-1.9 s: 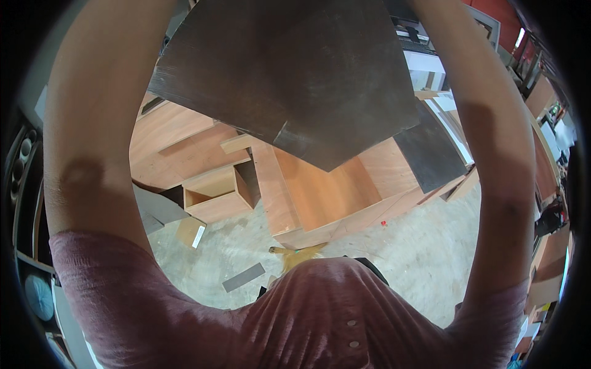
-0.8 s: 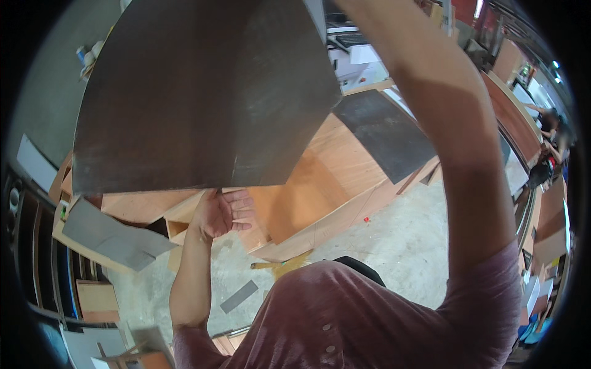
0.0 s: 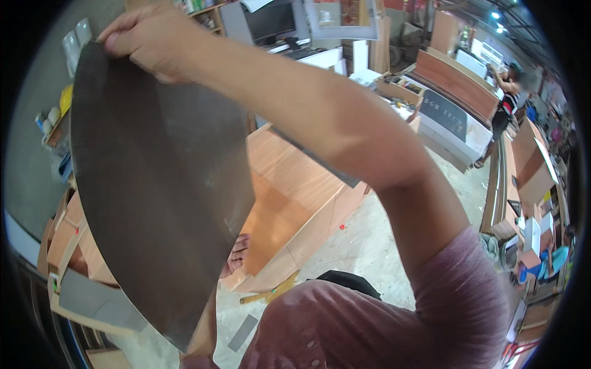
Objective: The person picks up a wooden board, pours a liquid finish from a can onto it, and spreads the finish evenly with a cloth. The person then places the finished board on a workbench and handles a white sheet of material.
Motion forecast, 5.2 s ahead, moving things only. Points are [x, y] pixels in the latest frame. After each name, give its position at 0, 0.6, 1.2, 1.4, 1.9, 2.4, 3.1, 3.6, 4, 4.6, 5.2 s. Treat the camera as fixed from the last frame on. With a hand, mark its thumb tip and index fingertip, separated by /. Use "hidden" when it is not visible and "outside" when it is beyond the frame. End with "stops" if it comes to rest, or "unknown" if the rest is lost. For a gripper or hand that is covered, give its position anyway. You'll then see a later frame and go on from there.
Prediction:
white laminate sheet with dark brown back: [166, 180] [194, 163] [196, 130] [197, 139] [208, 148] [228, 179] [207, 218] [212, 213] [220, 204] [228, 204] [236, 201]
left hand: [230, 230]/[249, 232] [188, 195]/[189, 194] [135, 160]/[138, 151] [155, 203]/[157, 176] [192, 211]/[169, 202] [210, 226]/[191, 217] [191, 282]/[174, 276] [198, 273]/[179, 266] [205, 260]/[187, 253] [213, 251]/[196, 242] [212, 248]/[197, 242]
right hand: [108, 47]/[101, 53] [197, 154]/[176, 133] [291, 116]/[284, 88] [301, 151]/[299, 127] [296, 160]/[291, 139] [285, 185]/[280, 156] [260, 229]/[251, 193] [266, 224]/[259, 190] [271, 214]/[268, 184] [278, 205]/[273, 185] [289, 178]/[274, 183]

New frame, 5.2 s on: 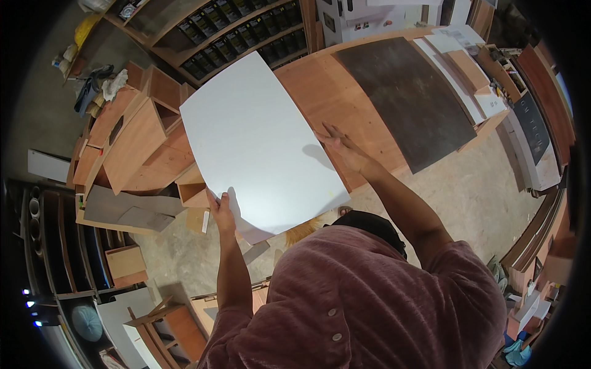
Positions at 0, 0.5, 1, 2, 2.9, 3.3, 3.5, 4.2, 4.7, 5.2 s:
right hand: [334, 142]/[315, 133] [335, 143]/[318, 134] [317, 168]/[322, 139] [313, 162]/[322, 141] [313, 161]/[323, 144] [322, 162]/[323, 146] [325, 163]/[322, 147] [331, 162]/[322, 147] [330, 166]/[324, 154] [329, 179]/[329, 160]

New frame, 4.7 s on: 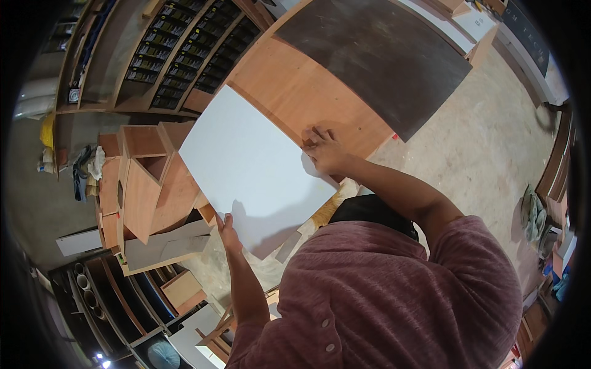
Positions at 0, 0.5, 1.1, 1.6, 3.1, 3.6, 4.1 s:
right hand: [314, 159]/[305, 148] [317, 174]/[312, 153] [341, 187]/[322, 164] [344, 197]/[323, 171] [317, 191]/[317, 164] [338, 202]/[330, 177] [297, 160]/[302, 130]

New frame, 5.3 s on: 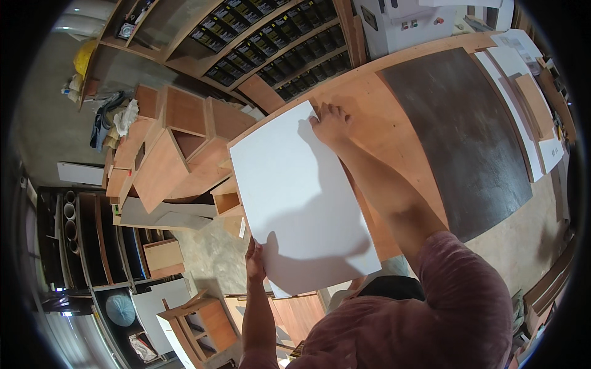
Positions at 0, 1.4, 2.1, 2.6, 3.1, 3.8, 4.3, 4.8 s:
left hand: [260, 242]/[259, 229] [278, 232]/[274, 219] [276, 229]/[259, 217] [314, 244]/[297, 222] [320, 257]/[295, 227] [324, 258]/[294, 241] [319, 268]/[294, 253] [247, 273]/[251, 272]
right hand: [312, 117]/[324, 105] [359, 200]/[365, 173] [353, 205]/[366, 177] [329, 250]/[329, 218] [296, 177]/[299, 148] [270, 197]/[259, 179] [267, 226]/[256, 204] [305, 236]/[301, 211]

